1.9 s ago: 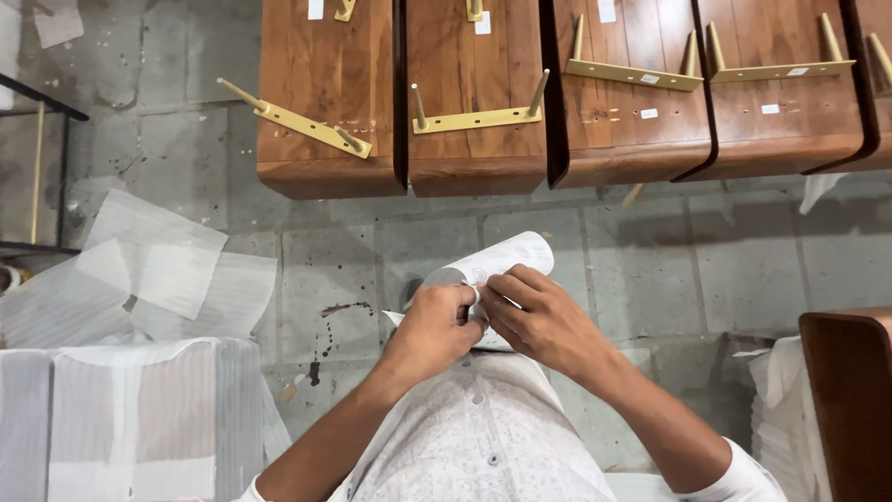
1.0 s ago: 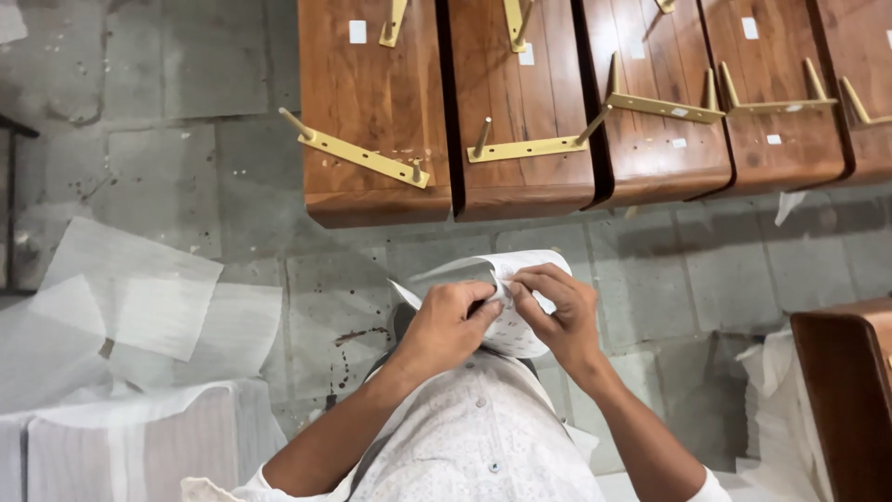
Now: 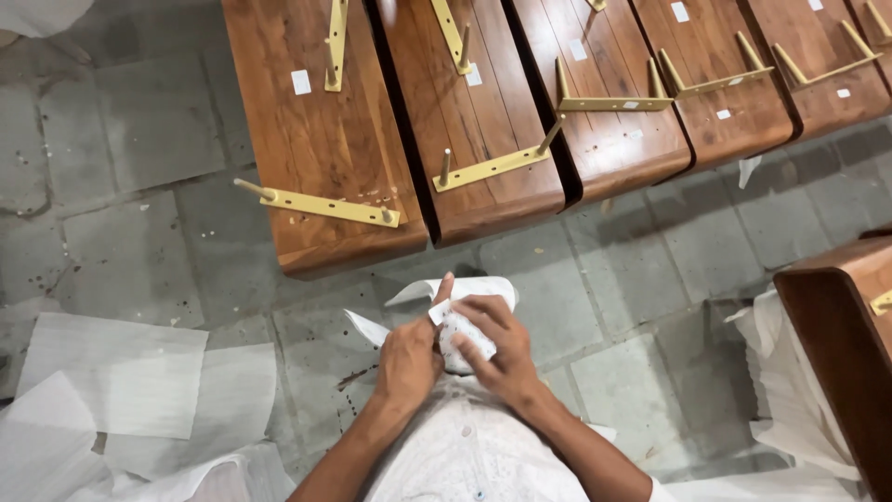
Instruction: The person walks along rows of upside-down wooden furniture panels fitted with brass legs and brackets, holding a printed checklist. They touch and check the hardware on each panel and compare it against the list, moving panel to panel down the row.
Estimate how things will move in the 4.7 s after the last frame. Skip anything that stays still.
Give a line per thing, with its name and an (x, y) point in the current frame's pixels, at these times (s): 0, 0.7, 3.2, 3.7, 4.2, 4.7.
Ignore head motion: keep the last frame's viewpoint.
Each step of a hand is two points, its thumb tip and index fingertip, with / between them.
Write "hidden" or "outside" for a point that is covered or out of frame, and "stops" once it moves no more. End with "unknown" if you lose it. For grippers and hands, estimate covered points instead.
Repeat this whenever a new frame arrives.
white printed label sheet: (468, 315) (464, 255) (467, 251) (475, 252) (466, 289) (481, 278)
brass two-legged bracket: (492, 167) (489, 172) (495, 147) stops
small white code sticker: (440, 311) (436, 278) (423, 269) (437, 248) (449, 271) hidden
left hand: (433, 341)/(446, 273) (443, 273)/(429, 251) (433, 267)/(432, 245) (445, 266)/(447, 219) (450, 292)/(456, 262) (455, 287)/(456, 244)
right hand: (455, 333)/(455, 305) (532, 125)/(539, 131) (506, 271)/(518, 261) (559, 298)/(558, 289) (461, 263)/(452, 240) (508, 209)/(505, 203)

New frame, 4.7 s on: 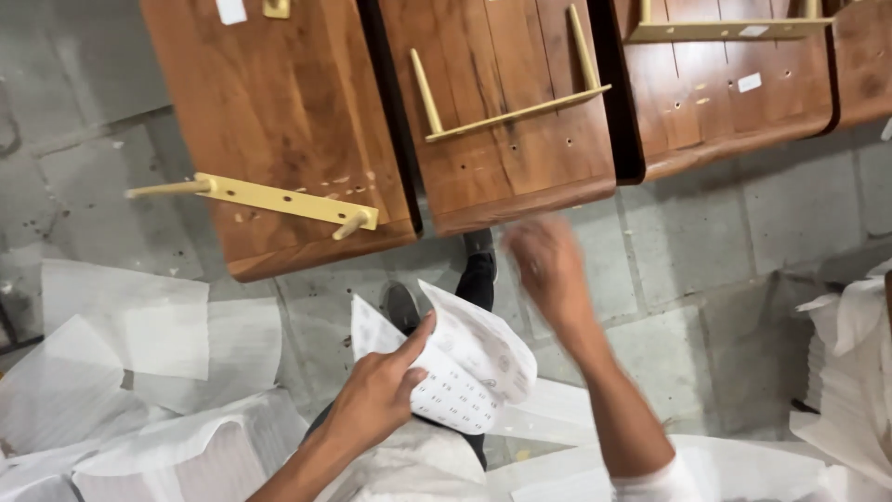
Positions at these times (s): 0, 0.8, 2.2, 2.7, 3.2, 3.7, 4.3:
white printed label sheet: (463, 365) (493, 251) (498, 199) stops
brass two-legged bracket: (519, 113) (504, 107) (501, 116) stops
left hand: (424, 376)/(431, 308) (475, 215)/(478, 129) (493, 158)/(512, 98) stops
right hand: (516, 251)/(510, 243) (538, 105)/(553, 97) (552, 114)/(541, 93) (534, 107)/(543, 87) (561, 111)/(546, 96) unknown

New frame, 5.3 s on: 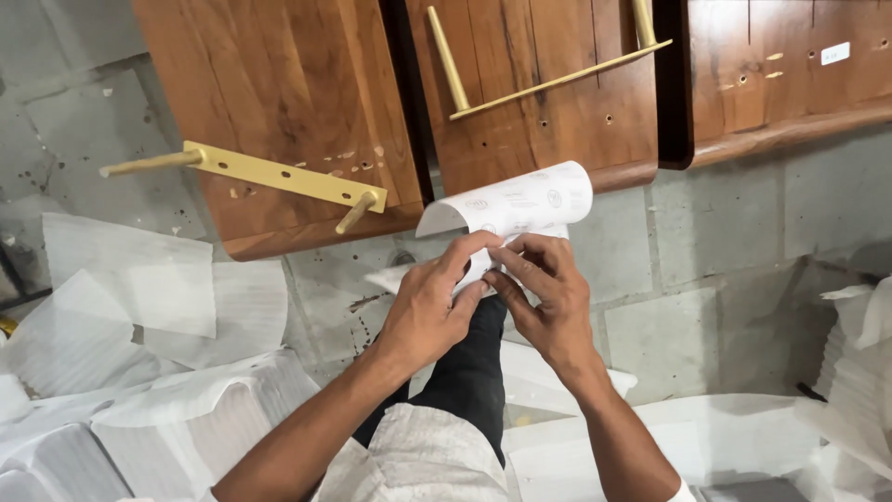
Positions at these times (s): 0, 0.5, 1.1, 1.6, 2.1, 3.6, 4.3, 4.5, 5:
white printed label sheet: (505, 223) (466, 282) (460, 290) (455, 279) (447, 290) (298, 357) (281, 333) (233, 339) (168, 379)
brass two-legged bracket: (284, 176) (284, 176) (284, 176) (284, 176) (284, 176) (280, 183) (269, 142) stops
left hand: (486, 287)/(492, 234) (440, 331)/(433, 275) (435, 342)/(429, 285) (432, 334)/(424, 274) (421, 344)/(417, 283) (290, 419)/(266, 359) (260, 397)/(239, 331) (210, 400)/(207, 344) (71, 462)/(75, 403)
right hand: (490, 279)/(493, 249) (554, 232)/(548, 220) (570, 122)/(571, 119) (560, 127)/(590, 103) (563, 114)/(572, 129) (331, 109)/(356, 117) (333, 73)/(360, 62) (354, 169)/(371, 160) (261, 368)/(282, 348)

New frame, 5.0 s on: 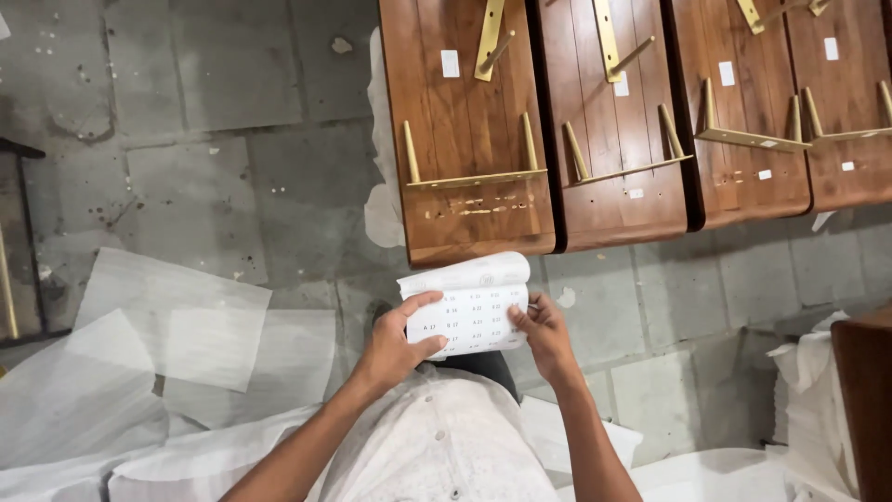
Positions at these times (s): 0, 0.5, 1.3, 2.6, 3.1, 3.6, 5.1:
white printed label sheet: (467, 307) (457, 304) (464, 309) (480, 317) (491, 321) (479, 327) (440, 244)
left hand: (441, 341)/(443, 302) (420, 346)/(417, 295) (440, 335)/(435, 283) (452, 333)/(449, 281) (471, 338)/(469, 280) (453, 349)/(451, 293) (437, 223)/(466, 172)
right hand: (511, 312)/(513, 305) (515, 297)/(515, 286) (513, 309)/(531, 285) (498, 304)/(497, 297) (487, 315)/(486, 314) (514, 273)/(519, 271) (497, 178)/(501, 176)

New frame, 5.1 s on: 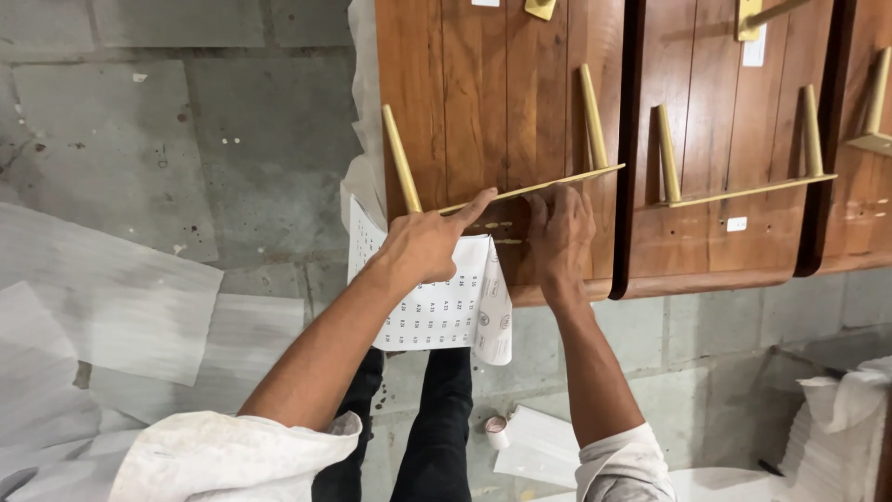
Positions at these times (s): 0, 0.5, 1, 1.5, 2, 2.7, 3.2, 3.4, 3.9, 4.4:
white printed label sheet: (435, 300) (435, 297) (440, 299) (441, 297) (438, 301) (390, 437) outside (317, 497) outside outside
left hand: (433, 261)/(489, 183) (436, 260)/(490, 185) (434, 258)/(493, 186) (431, 259)/(492, 186) (430, 256)/(494, 186) (315, 455)/(333, 328) outside/(208, 389) outside/(211, 440) outside outside
right hand: (539, 196)/(545, 194) (557, 192)/(550, 181) (532, 197)/(554, 180) (541, 202)/(541, 184) (534, 201)/(547, 190) (439, 321)/(472, 268) (412, 374)/(412, 327) (477, 444)/(468, 434) outside outside

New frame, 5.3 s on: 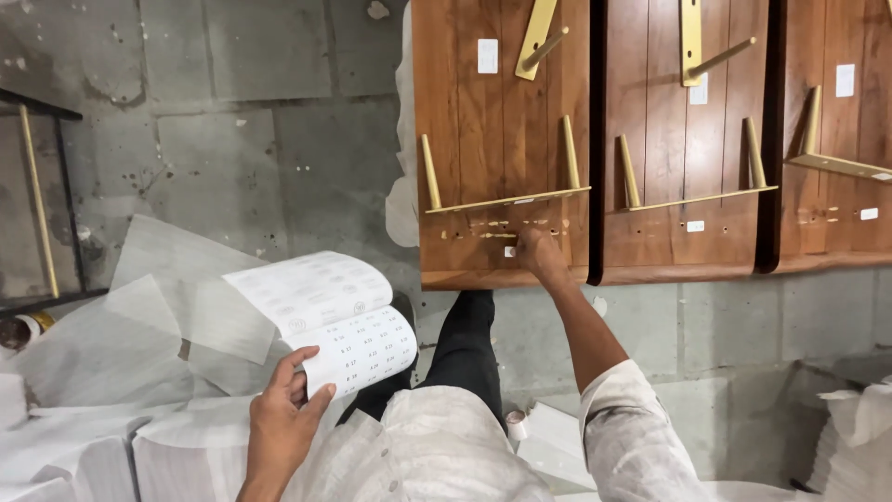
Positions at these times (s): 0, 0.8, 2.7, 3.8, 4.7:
white printed label sheet: (334, 323) (350, 332) outside outside outside
left hand: (331, 387)/(314, 348) (328, 386)/(310, 347) outside outside outside
right hand: (515, 245)/(521, 241) (518, 246)/(523, 255) outside outside outside

